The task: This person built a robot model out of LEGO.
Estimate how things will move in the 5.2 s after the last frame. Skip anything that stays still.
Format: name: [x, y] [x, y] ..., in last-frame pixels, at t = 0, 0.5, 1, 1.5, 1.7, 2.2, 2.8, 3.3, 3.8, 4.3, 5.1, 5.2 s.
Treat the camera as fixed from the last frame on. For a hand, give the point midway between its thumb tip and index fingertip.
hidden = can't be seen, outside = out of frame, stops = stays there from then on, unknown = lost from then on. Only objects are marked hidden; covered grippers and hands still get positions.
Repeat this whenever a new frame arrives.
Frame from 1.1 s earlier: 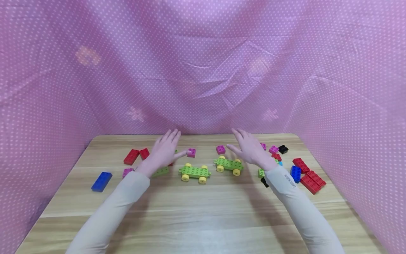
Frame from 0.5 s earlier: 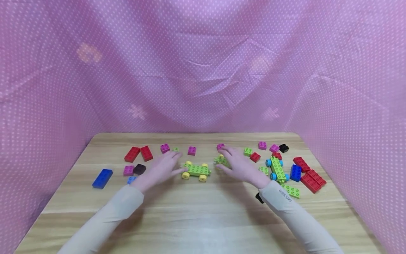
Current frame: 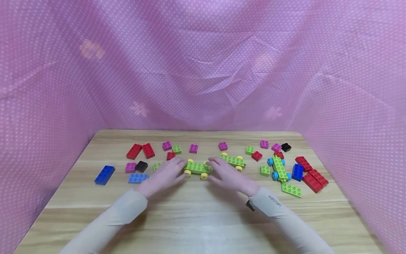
left hand: [186, 168] [186, 169] [187, 169] [188, 169] [188, 169] [187, 165] [186, 165] [187, 169] [188, 183] stops
right hand: [204, 169] [203, 167] [204, 168] [204, 173] [204, 174] [203, 177] [200, 181] [200, 181] [200, 181] [201, 171] [196, 146] [196, 145]

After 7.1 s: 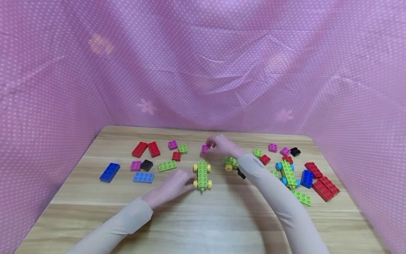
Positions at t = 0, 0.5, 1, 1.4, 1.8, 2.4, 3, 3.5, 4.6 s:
magenta square LEGO brick: [206, 150] [209, 153] [208, 160] [207, 163] [205, 165] stops
right hand: [203, 150] [206, 155] [206, 161] [205, 164] [203, 165] [202, 167] stops

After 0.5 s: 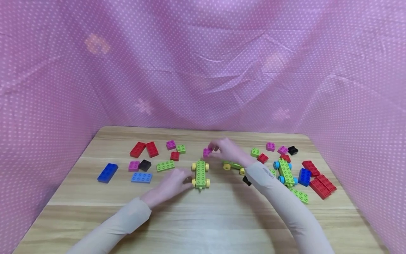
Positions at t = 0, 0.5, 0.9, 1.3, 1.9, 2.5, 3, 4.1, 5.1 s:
magenta square LEGO brick: [207, 152] [206, 159] [205, 163] [203, 164] stops
right hand: [204, 154] [204, 160] [203, 164] [201, 165] [200, 166] stops

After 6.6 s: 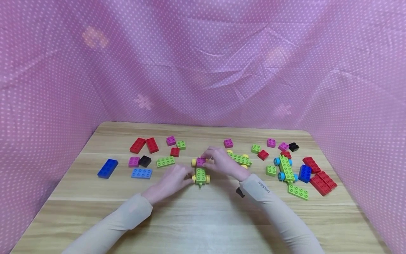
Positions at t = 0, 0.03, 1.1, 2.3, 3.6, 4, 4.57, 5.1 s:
left hand: [193, 179] [192, 179] [193, 180] [192, 180] [193, 179] [193, 178] [176, 164] [167, 163]

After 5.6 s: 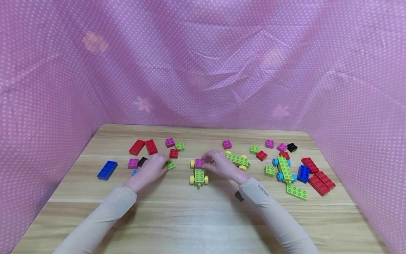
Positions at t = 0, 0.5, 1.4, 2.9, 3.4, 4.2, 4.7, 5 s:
lime green flat LEGO plate: [169, 166] [170, 167] [171, 172] [172, 176] [173, 176] [173, 174] [176, 171] [177, 171]
left hand: [167, 164] [169, 166] [171, 169] [172, 175] [171, 175] [172, 174] [175, 171] [176, 170]

